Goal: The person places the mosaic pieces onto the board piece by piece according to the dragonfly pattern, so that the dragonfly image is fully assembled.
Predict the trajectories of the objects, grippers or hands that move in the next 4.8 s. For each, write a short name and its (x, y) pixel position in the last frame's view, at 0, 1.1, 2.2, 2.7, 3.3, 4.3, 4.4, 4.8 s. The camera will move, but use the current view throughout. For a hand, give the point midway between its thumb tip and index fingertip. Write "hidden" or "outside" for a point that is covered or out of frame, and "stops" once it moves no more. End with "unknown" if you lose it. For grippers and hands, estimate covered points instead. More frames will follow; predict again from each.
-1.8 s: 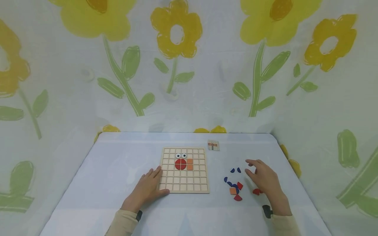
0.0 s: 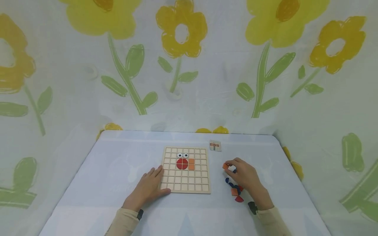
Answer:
orange square tile: (225, 167) (179, 159) (173, 159) stops
right hand: (225, 169) (176, 161) (171, 161) (170, 161) (172, 158) (206, 171) (212, 172) (228, 182)

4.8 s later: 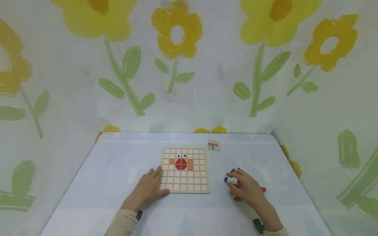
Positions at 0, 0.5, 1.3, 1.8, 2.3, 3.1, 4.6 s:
orange square tile: (233, 190) (233, 190) (228, 191) (226, 192) (225, 192) (221, 184) (182, 163)
right hand: (227, 181) (232, 191) (226, 194) (224, 195) (224, 195) (219, 186) (180, 166)

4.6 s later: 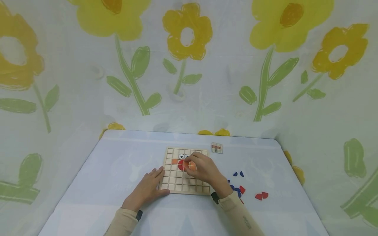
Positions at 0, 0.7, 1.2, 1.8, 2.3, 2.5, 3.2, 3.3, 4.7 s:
orange square tile: (186, 164) (175, 166) stops
right hand: (184, 166) (172, 167) (172, 168) (172, 169) (172, 166) (176, 165) (228, 173) (235, 176) (257, 199)

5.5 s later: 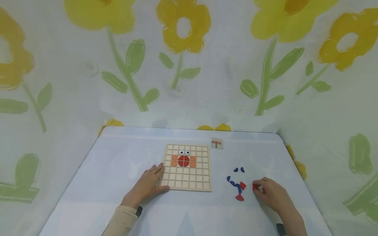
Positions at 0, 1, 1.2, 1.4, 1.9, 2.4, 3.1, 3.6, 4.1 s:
red quarter-circle tile: (255, 187) (215, 161) (208, 159) (202, 156) (200, 156) (200, 157) stops
right hand: (253, 190) (213, 163) (206, 161) (200, 158) (196, 159) (195, 159) (196, 161) (211, 160) (257, 173)

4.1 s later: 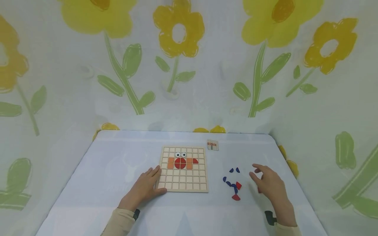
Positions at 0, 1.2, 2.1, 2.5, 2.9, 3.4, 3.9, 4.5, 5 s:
red quarter-circle tile: hidden (258, 189) (255, 188) (254, 186) (237, 172) (216, 168) (200, 166) (196, 164) (196, 165)
right hand: (251, 172) (259, 193) (253, 192) (252, 190) (235, 176) (215, 171) (198, 168) (192, 167) (192, 168)

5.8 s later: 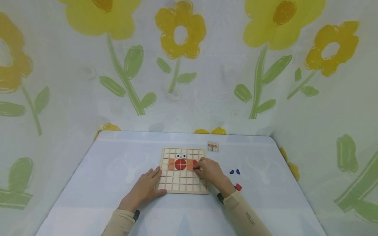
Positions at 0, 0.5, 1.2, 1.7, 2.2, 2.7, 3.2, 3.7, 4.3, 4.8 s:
red quarter-circle tile: (239, 187) (239, 187) (239, 187) (239, 187) (240, 187) (240, 188) (240, 183) (230, 176) (204, 168) (182, 163)
right hand: (193, 171) (199, 170) (230, 175) (238, 186) (240, 190) (240, 191) (239, 185) (229, 179) (203, 172) (180, 166)

